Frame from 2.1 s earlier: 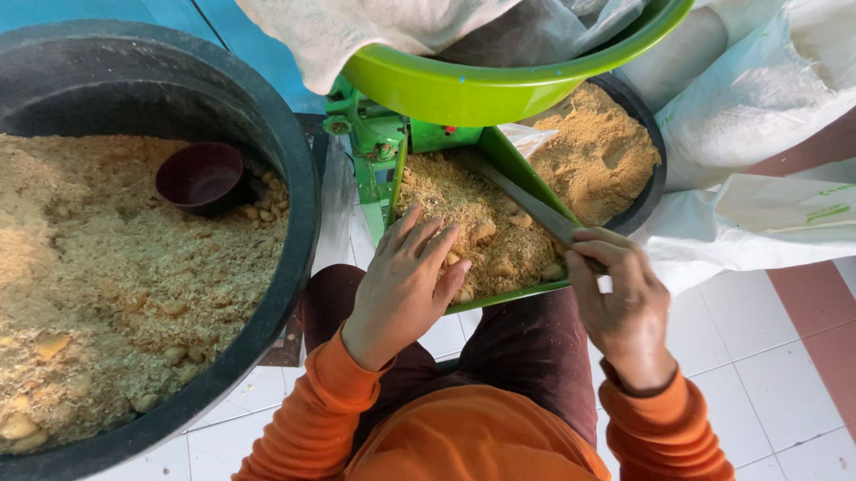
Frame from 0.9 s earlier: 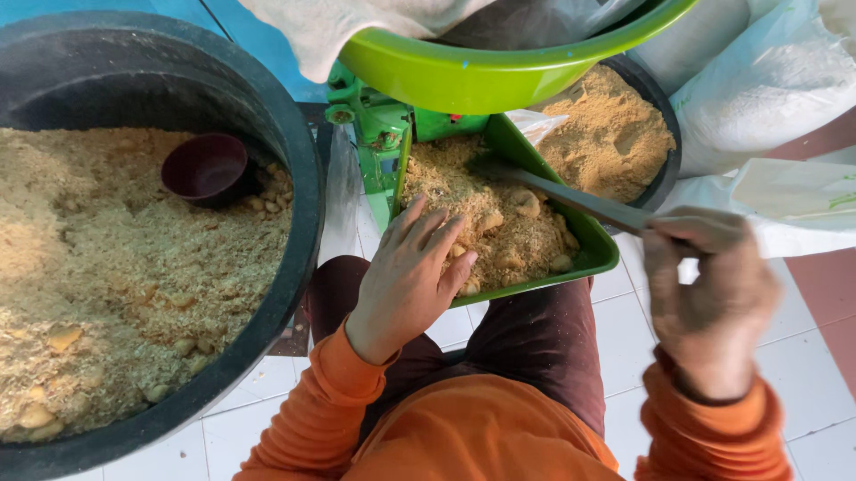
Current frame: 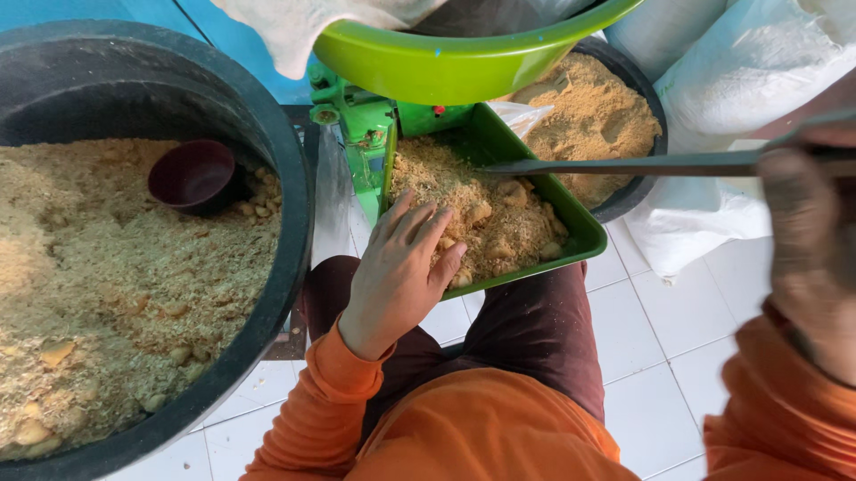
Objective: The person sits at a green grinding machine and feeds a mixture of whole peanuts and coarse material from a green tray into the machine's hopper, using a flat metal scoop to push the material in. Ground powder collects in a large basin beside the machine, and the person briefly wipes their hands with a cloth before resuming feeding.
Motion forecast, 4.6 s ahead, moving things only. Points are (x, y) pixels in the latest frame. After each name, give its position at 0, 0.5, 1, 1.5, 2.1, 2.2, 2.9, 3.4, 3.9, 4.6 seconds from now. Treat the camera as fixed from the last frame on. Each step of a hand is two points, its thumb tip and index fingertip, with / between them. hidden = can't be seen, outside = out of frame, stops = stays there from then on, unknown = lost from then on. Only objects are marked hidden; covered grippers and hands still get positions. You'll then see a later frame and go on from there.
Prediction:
long flat spatula: (655, 166) (655, 179) (576, 199) (550, 203) (507, 180) (504, 178) (586, 202) (508, 172) (517, 174) (672, 210)
right hand: (730, 180)/(760, 166) (757, 187)/(751, 168) (618, 218)/(642, 217) (587, 232)/(608, 229) (525, 223)/(532, 210) (518, 222)/(526, 209) (659, 247)/(683, 237) (536, 215)/(544, 202) (550, 217)/(560, 208) (799, 228)/(773, 228)

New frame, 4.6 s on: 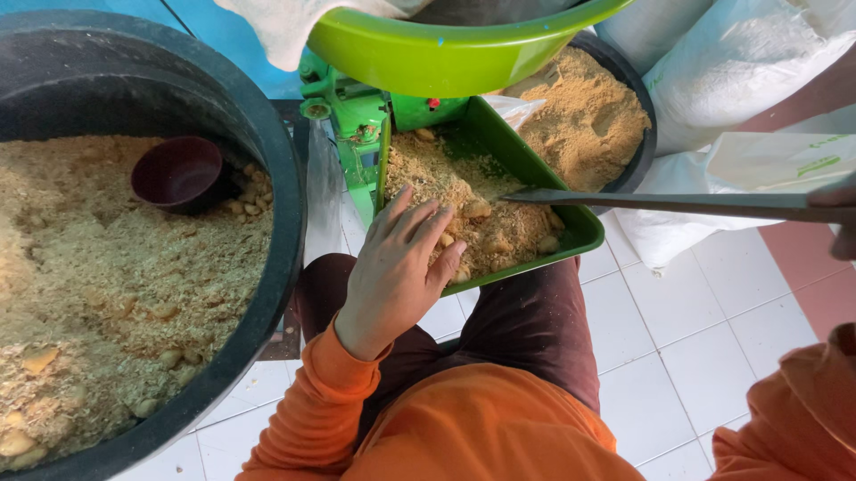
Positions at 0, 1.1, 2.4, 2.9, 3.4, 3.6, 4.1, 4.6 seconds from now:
long flat spatula: (669, 203) (614, 203) (559, 181) (632, 206) (610, 201) (606, 210) (498, 174) (553, 183)
left hand: (461, 247)/(449, 210) (433, 131)/(434, 131) (453, 242)/(448, 208) (466, 253)/(453, 221) (464, 250)/(452, 217) (464, 250)/(452, 217) (456, 242)/(447, 211) (445, 233)/(436, 229)
right hand: (795, 220)/(768, 219) (671, 234)/(692, 226) (635, 226)/(649, 214) (733, 276)/(748, 261) (721, 241)/(738, 225) (691, 240)/(708, 239) (520, 223)/(529, 205) (617, 229)/(632, 224)

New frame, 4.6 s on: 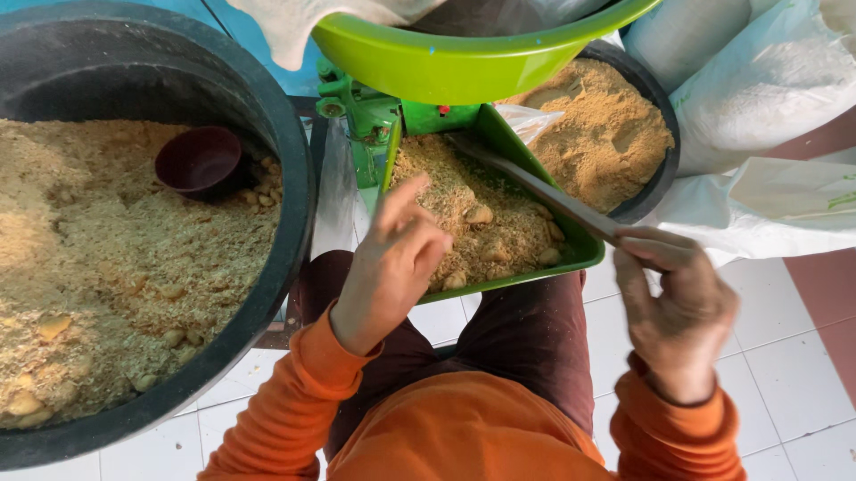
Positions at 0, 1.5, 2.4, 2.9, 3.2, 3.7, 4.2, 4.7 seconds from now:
long flat spatula: (555, 196) (592, 201) (590, 200) (582, 210) (578, 206) (526, 185) (690, 254) (665, 252)
left hand: (443, 239)/(434, 235) (459, 154)/(459, 155) (455, 175)/(452, 163) (421, 188)/(420, 172) (430, 209)/(431, 197) (413, 231)/(421, 211) (478, 263)/(487, 244) (489, 260)/(490, 261)
right hand: (617, 248)/(632, 245) (637, 243)/(650, 235) (625, 237)/(645, 227) (604, 238)/(628, 241) (598, 226)/(625, 228) (540, 225)/(554, 216) (709, 344)/(728, 336) (704, 295)/(720, 288)

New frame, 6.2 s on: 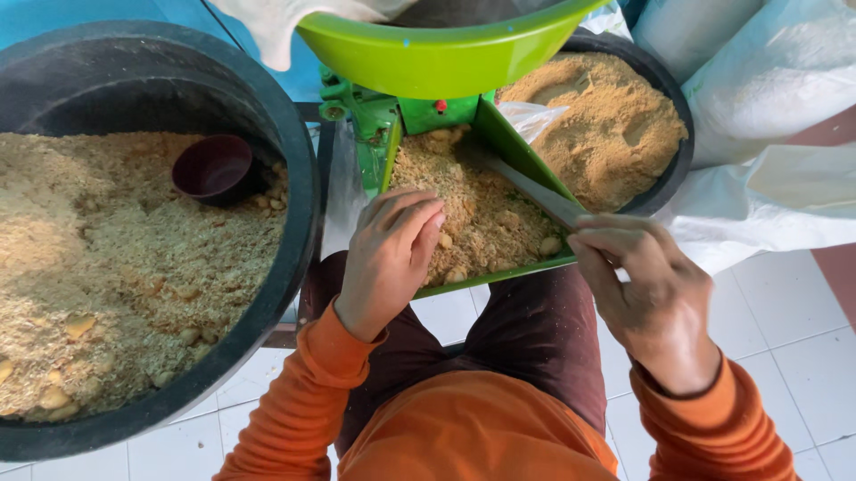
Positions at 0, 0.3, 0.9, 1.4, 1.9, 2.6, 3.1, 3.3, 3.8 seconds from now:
long flat spatula: (542, 195) (549, 199) (514, 186) (535, 195) (517, 180) (516, 179) (620, 207) (645, 230) (497, 174)
left hand: (439, 220)/(438, 203) (453, 238)/(453, 221) (456, 244)/(456, 217) (458, 246)/(455, 215) (457, 243)/(450, 211) stops
right hand: (573, 243)/(592, 236) (581, 225)/(606, 221) (540, 234)/(555, 229) (564, 234)/(590, 238) (550, 227)/(564, 223) (554, 222)/(566, 217) (725, 262)/(746, 252) (734, 280)/(723, 258) (532, 222)/(542, 211)

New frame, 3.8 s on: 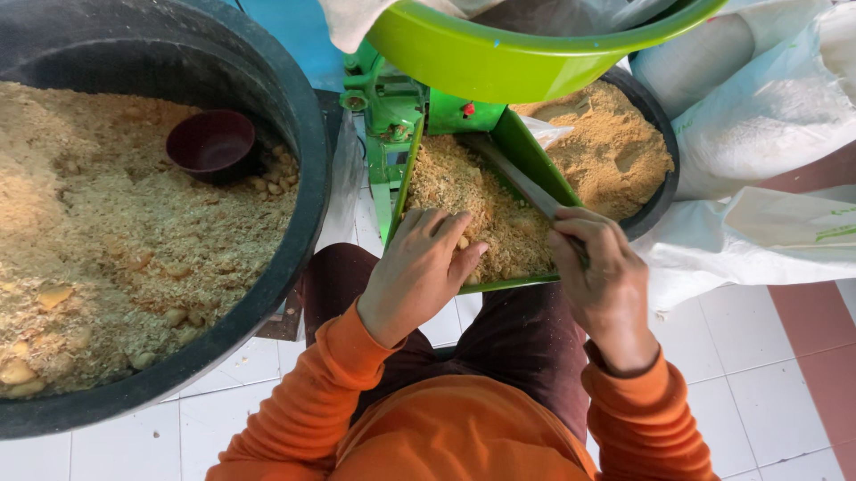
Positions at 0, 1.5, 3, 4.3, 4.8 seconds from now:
long flat spatula: (524, 184) (707, 282) (530, 187) (616, 232) (741, 285)
left hand: (479, 248)/(469, 214) (483, 255)/(474, 218) (481, 257)/(475, 219) (468, 273)/(490, 257) (513, 265)/(549, 271)
right hand: (553, 235)/(565, 224) (778, 332)/(808, 324) (561, 225)/(573, 219) (682, 275)/(710, 269) outside

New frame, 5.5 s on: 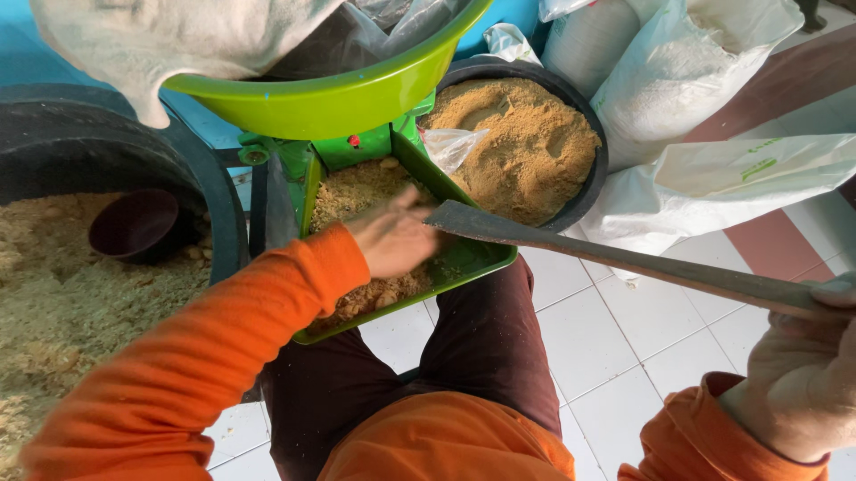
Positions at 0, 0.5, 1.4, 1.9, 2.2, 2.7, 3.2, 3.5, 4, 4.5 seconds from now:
long flat spatula: (629, 262) (628, 263) (568, 276) (472, 228) (460, 229) (441, 218) (441, 225) (456, 226) (430, 216) (428, 217)
left hand: (413, 248)/(429, 238) (426, 248)/(423, 248) (359, 192)/(366, 193) (348, 250)/(348, 230) (370, 261)/(368, 235) (383, 268)/(368, 226) (382, 266)/(366, 226) (379, 271)/(374, 252) stops
right hand: (830, 317)/(825, 305) (829, 317)/(822, 307) (685, 299)/(708, 293) (517, 251)/(530, 248) (500, 245)/(510, 242) (487, 249)/(496, 245) (474, 254)/(482, 249) (511, 257)/(523, 248) (467, 249)/(476, 240) (462, 244)/(471, 237)

